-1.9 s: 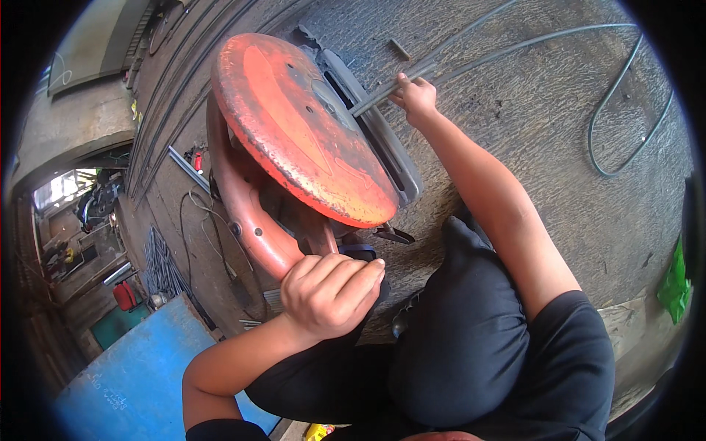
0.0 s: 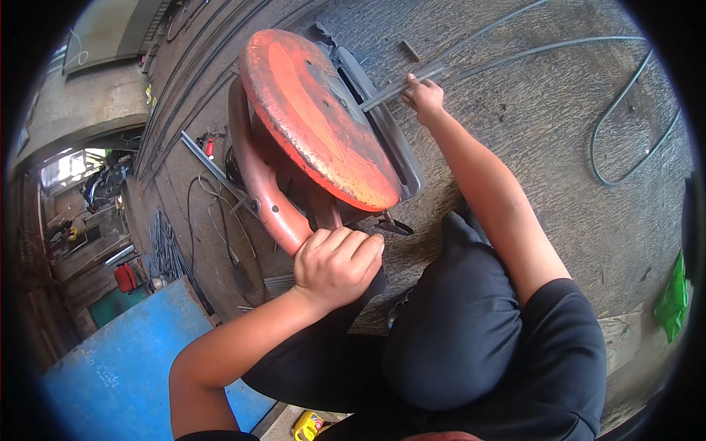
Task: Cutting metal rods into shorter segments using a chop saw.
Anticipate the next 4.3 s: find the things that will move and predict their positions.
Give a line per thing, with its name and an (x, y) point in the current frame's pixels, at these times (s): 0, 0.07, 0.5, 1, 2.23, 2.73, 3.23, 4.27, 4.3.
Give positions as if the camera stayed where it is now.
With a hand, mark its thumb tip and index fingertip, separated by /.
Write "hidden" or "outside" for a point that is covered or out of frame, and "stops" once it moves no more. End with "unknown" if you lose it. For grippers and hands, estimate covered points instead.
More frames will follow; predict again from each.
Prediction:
short metal rod: (403, 89) (403, 89) (446, 112) (409, 207) stops
right hand: (408, 74)/(407, 81) (409, 75)/(408, 81) (453, 110)/(458, 112) (413, 236)/(415, 218) (405, 208)/(407, 203) (401, 212)/(416, 197) (398, 212)/(403, 201) (391, 204)/(404, 193) (396, 200)/(404, 192)

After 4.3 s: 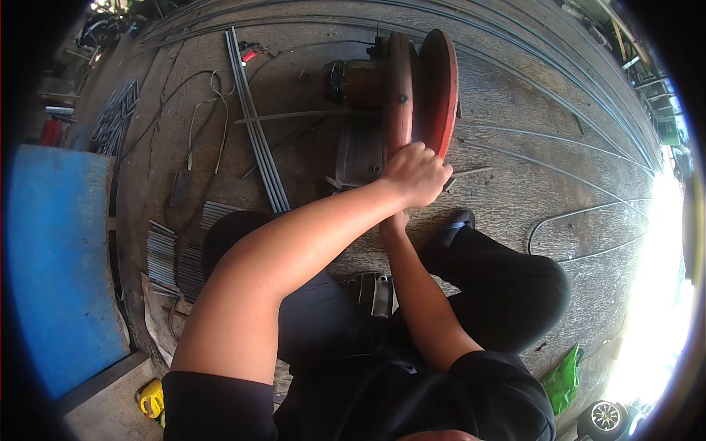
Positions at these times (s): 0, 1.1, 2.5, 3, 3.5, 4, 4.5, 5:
orange chop saw: (414, 95) (426, 93) (412, 86) (423, 90) (418, 70) (427, 69) (428, 69) (416, 62)
left hand: (436, 181)/(431, 177) (447, 182)/(442, 178) (436, 153)/(436, 127) (422, 90)/(418, 95) (426, 45)/(420, 35) (427, 43)/(418, 35) (428, 46)/(420, 32) (423, 44)/(402, 16)
right hand: (392, 191)/(391, 192) (396, 192)/(396, 189) (366, 187)/(370, 187) (373, 198)/(376, 195) (373, 196)/(378, 197) (371, 200)/(381, 199) (373, 203)/(382, 201) (412, 192)/(408, 193)

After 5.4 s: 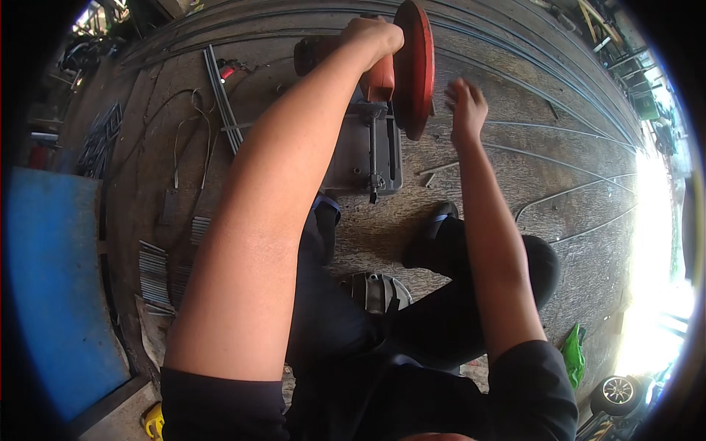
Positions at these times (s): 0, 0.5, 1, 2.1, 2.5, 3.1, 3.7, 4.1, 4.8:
orange chop saw: (395, 66) (396, 76) (395, 83) (392, 91) (393, 93) (393, 94) (390, 93) (392, 91) (392, 88)
left hand: (388, 42)/(380, 37) (392, 61)/(381, 63) (390, 80)/(377, 79) (395, 106)/(376, 107) (395, 112)/(375, 112) (390, 120)/(373, 117) (389, 124)/(369, 119) (389, 129)/(372, 120) (389, 132)/(374, 122)
right hand: (454, 84)/(456, 80) (414, 66)/(440, 39) (412, 81)/(437, 54) (409, 101)/(434, 76) (409, 106)/(436, 83) (408, 113)/(433, 89) (407, 118)/(431, 95) (406, 121)/(428, 98) (406, 119)/(429, 100)

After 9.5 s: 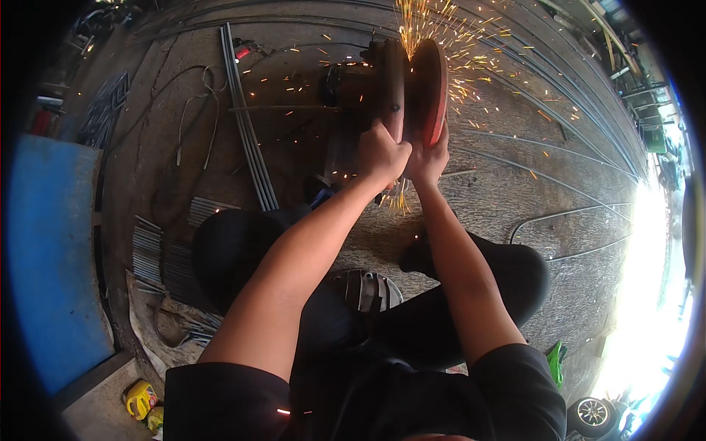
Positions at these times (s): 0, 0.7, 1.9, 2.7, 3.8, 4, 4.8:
orange chop saw: (407, 95) (409, 96) (408, 97) (410, 98) (407, 95) (418, 86) (427, 73)
short ribbed metal rod: hidden hidden hidden hidden (442, 136) (442, 136) (465, 113)
left hand: (401, 142)/(386, 129) (402, 143)/(386, 130) (400, 143)/(386, 131) (402, 145)/(387, 134) (398, 127)/(382, 118) (409, 94)/(399, 102) (411, 83)/(404, 90)
right hand: (417, 130)/(443, 118) (417, 130)/(443, 118) (417, 132)/(442, 119) (417, 133)/(442, 121) (463, 102)/(458, 102) (465, 123)/(465, 121) (466, 123)/(467, 121)

